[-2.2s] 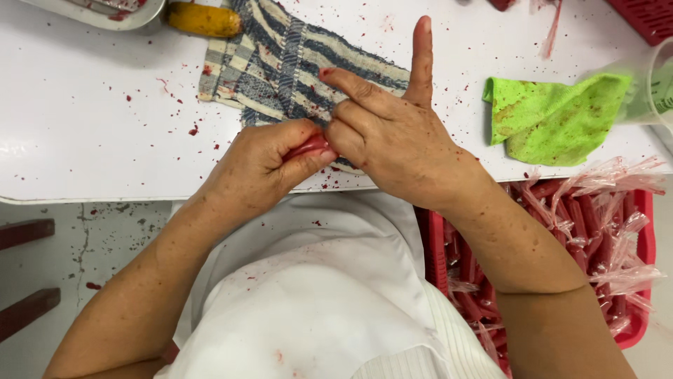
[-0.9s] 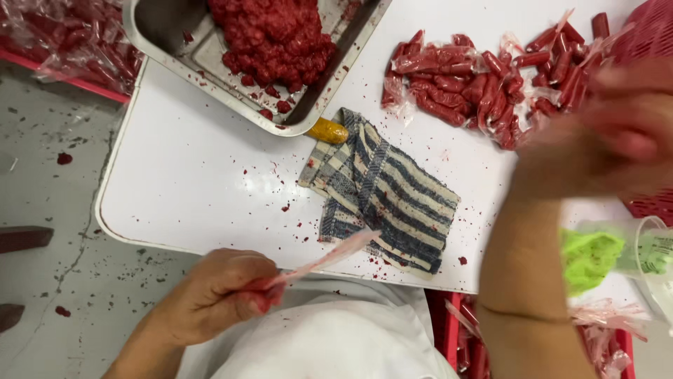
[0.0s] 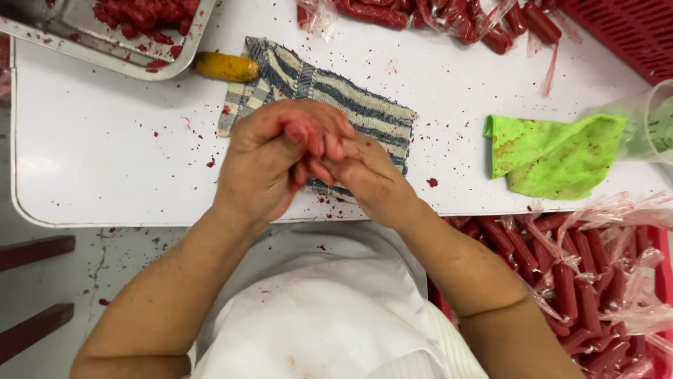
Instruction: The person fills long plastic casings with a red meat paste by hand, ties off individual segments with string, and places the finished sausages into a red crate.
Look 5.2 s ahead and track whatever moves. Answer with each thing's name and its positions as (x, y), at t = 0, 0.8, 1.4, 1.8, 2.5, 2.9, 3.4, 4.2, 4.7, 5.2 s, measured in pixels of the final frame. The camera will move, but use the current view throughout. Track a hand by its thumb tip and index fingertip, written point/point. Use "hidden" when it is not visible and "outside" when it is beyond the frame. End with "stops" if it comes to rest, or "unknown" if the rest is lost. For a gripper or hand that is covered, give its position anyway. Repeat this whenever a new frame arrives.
red sausage in clear plastic casing: (305, 147) (337, 168) (319, 201) (325, 140) (349, 155) (336, 149) (349, 167) hidden hidden hidden
red sausage in clear plastic casing: (494, 37) (494, 37) (494, 37) (494, 37) (494, 37) (494, 37) (494, 37) (494, 37) (494, 37) (388, 133)
left hand: (313, 129)/(321, 153) (299, 206)/(319, 233) (327, 184)/(334, 185) (334, 169)/(333, 185) (365, 182)/(338, 157) (347, 156)/(335, 121) (319, 98)/(325, 99) (337, 127)/(344, 117) (336, 128)/(342, 121) (383, 147)/(398, 116)
right hand: (328, 163)/(334, 186) (310, 205)/(306, 205) (354, 184)/(354, 177) (352, 155)/(343, 166) (363, 172)/(347, 158) (346, 148)/(370, 117) (344, 131)/(324, 153) (447, 45)/(457, 19) (476, 53)/(485, 39) (429, 139)/(411, 111)

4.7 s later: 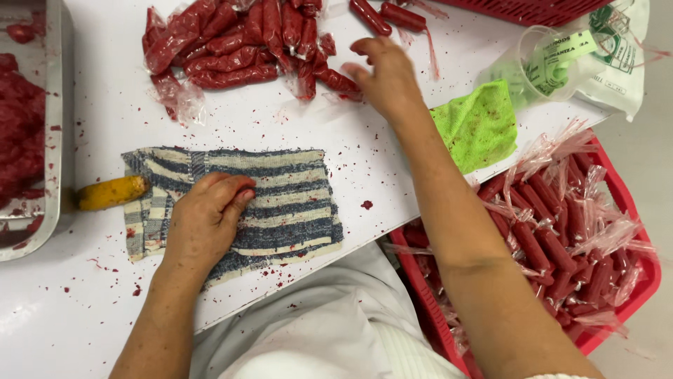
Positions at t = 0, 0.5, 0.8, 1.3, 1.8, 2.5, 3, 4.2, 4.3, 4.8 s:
red sausage in clear plastic casing: (336, 81) (302, 182) (286, 220) (271, 228) (264, 253) (216, 287) (143, 373) (285, 222) (293, 213) (248, 229)
left hand: (248, 198)/(253, 188) (292, 204)/(291, 172) (281, 235)/(282, 216) (282, 247)/(276, 248) (275, 266)/(264, 268) (243, 303)/(209, 331) (135, 375)/(155, 376) (280, 210)/(294, 220) (291, 227)/(298, 227) (236, 287)/(258, 292)
right hand: (344, 78)/(347, 62) (327, 181)/(304, 159) (320, 171)/(293, 156) (293, 223)/(264, 167) (271, 255)/(277, 245) (241, 221)/(276, 227) (221, 139)/(175, 110) (299, 219)/(303, 240) (297, 216)/(303, 240) (242, 272)/(238, 265)

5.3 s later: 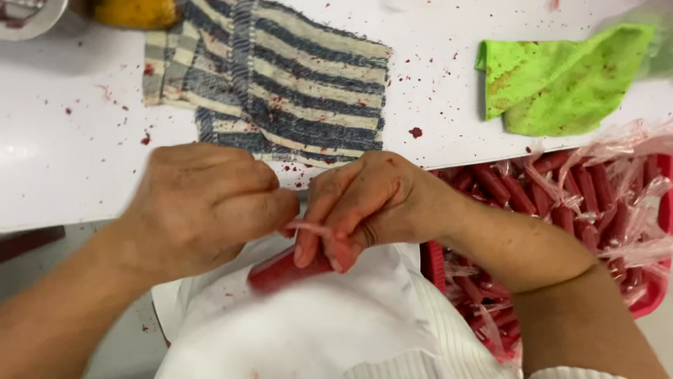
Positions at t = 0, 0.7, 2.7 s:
red sausage in clear plastic casing: (286, 270) (325, 88) hidden
left hand: (286, 183)/(278, 209) (330, 118)/(323, 144) outside
right hand: (341, 246)/(328, 248) (353, 113)/(341, 128) outside

